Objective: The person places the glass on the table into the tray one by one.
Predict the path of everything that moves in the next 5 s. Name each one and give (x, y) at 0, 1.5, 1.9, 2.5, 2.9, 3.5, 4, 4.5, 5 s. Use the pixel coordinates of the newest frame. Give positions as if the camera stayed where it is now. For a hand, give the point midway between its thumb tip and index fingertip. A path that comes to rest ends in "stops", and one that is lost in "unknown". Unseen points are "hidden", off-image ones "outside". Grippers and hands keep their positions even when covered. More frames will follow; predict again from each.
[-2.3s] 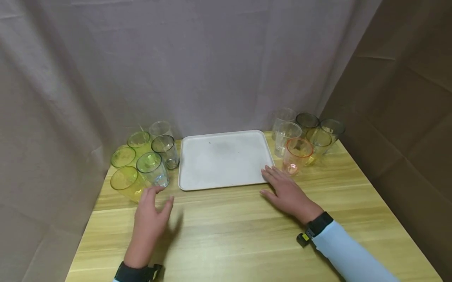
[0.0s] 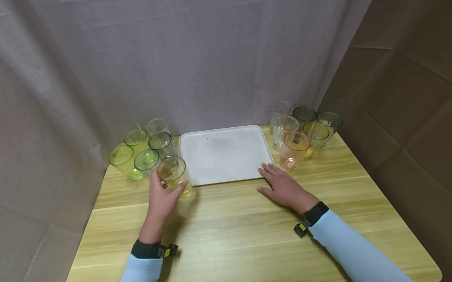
yellow transparent glass: (175, 175) (187, 124) stops
left hand: (183, 172) (193, 122) (193, 123) (193, 125) (194, 133) (187, 172) (154, 179) (159, 165) (160, 165)

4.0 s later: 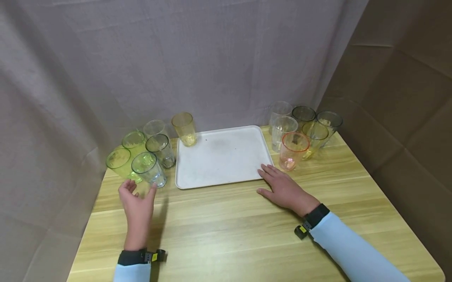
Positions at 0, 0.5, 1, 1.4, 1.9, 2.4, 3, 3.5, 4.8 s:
blue transparent glass: (149, 169) (149, 169) (149, 170) (157, 168) (172, 161) (184, 147) stops
left hand: (152, 181) (157, 167) (158, 167) (167, 165) (181, 158) (191, 145) (189, 141) (189, 143) (176, 168)

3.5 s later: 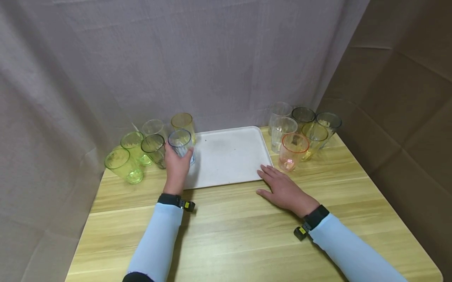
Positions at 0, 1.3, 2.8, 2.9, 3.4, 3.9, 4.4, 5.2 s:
green transparent glass: (124, 166) (124, 166) (123, 166) (124, 167) (151, 169) (176, 164) (180, 166) (180, 167)
left hand: (189, 143) (176, 169) (130, 160) (132, 161) (159, 162) (183, 159) (188, 161) (188, 167)

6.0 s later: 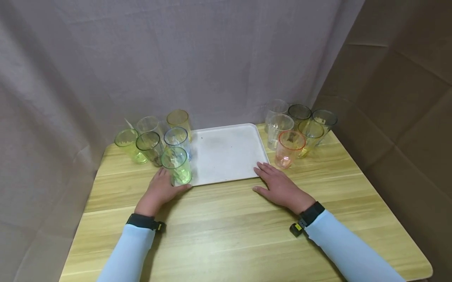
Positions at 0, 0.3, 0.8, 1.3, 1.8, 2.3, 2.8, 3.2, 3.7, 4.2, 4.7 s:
pink transparent glass: (289, 149) (289, 149) (289, 149) (290, 148) (290, 149) (261, 147) (217, 135) (206, 126) (204, 123) stops

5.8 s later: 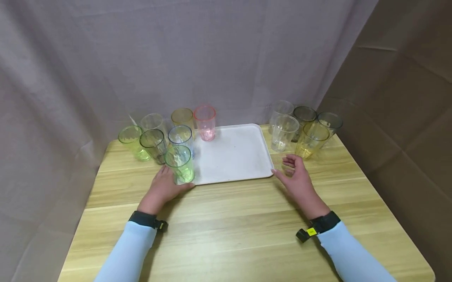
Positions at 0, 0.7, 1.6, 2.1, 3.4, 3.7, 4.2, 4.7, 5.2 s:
yellow transparent glass: (311, 141) (312, 141) (294, 150) (261, 145) (207, 142) stops
right hand: (288, 161) (319, 140) (300, 150) (267, 145) (217, 139) (216, 140) (224, 139) (272, 147) (295, 137)

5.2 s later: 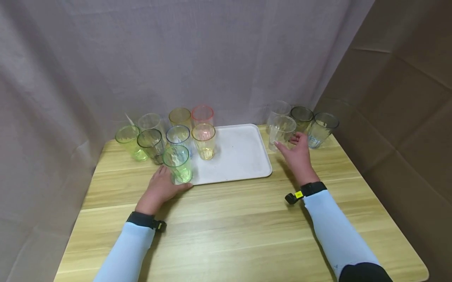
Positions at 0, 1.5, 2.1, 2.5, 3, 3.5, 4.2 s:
clear glass: (282, 134) (284, 146) (229, 155) (212, 158) (208, 160) stops
right hand: (292, 137) (289, 146) (237, 155) (220, 157) (216, 159) (218, 158) (322, 137)

